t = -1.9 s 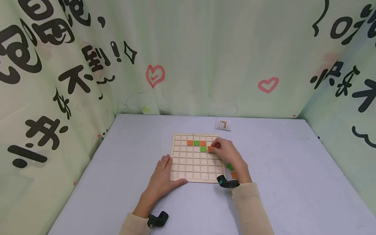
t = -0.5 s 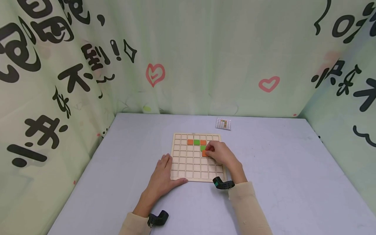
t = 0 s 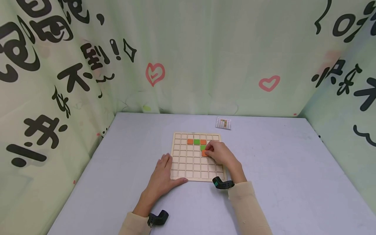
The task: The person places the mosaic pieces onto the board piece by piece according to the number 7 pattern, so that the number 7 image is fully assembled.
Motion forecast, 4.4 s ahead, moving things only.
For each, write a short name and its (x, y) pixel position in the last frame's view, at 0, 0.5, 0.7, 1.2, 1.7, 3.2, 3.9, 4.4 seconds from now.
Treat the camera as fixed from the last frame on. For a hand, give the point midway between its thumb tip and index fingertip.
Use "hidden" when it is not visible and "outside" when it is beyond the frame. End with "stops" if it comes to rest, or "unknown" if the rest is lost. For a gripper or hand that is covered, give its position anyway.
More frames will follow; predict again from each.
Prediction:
right hand: (210, 151) (210, 151) (209, 151) (209, 153) (209, 152) (211, 147) (213, 144) (218, 145)

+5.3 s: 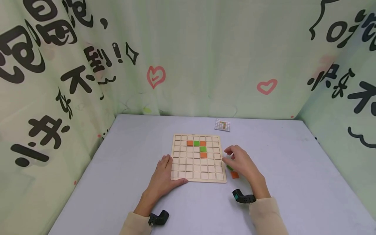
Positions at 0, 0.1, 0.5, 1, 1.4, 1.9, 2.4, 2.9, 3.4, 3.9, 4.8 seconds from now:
green square mosaic tile: (230, 168) (230, 168) (230, 168) (231, 164) (231, 163) (231, 163) (231, 161) (229, 160) (229, 158) (226, 156) (218, 153)
right hand: (228, 154) (229, 155) (231, 160) (232, 164) (232, 163) (233, 162) (232, 161) (233, 159) (233, 156) (231, 155) (224, 152)

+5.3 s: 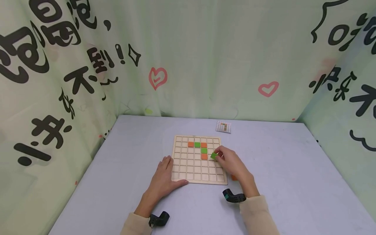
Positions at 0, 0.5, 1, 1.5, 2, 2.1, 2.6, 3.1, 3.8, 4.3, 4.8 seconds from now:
green square mosaic tile: (214, 156) (210, 158) (207, 160) (205, 163) stops
right hand: (219, 154) (215, 157) (212, 159) stops

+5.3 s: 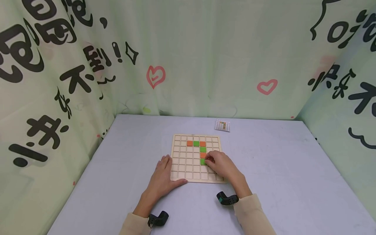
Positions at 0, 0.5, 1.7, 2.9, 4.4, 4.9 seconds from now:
right hand: (209, 160) (209, 160) (210, 160) (223, 159) (235, 173) (236, 171)

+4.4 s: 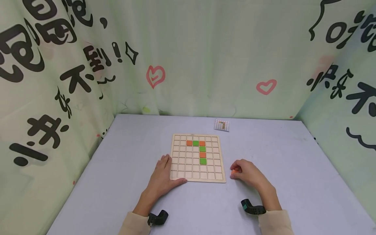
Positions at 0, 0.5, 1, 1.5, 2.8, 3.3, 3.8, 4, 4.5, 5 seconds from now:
orange square mosaic tile: (234, 172) (235, 170) (232, 166) (221, 161) (207, 163) (206, 164) (206, 166) (205, 166) (203, 168) (203, 168)
right hand: (235, 172) (235, 171) (235, 165) (224, 161) (211, 163) (210, 163) (210, 164) (209, 164) stops

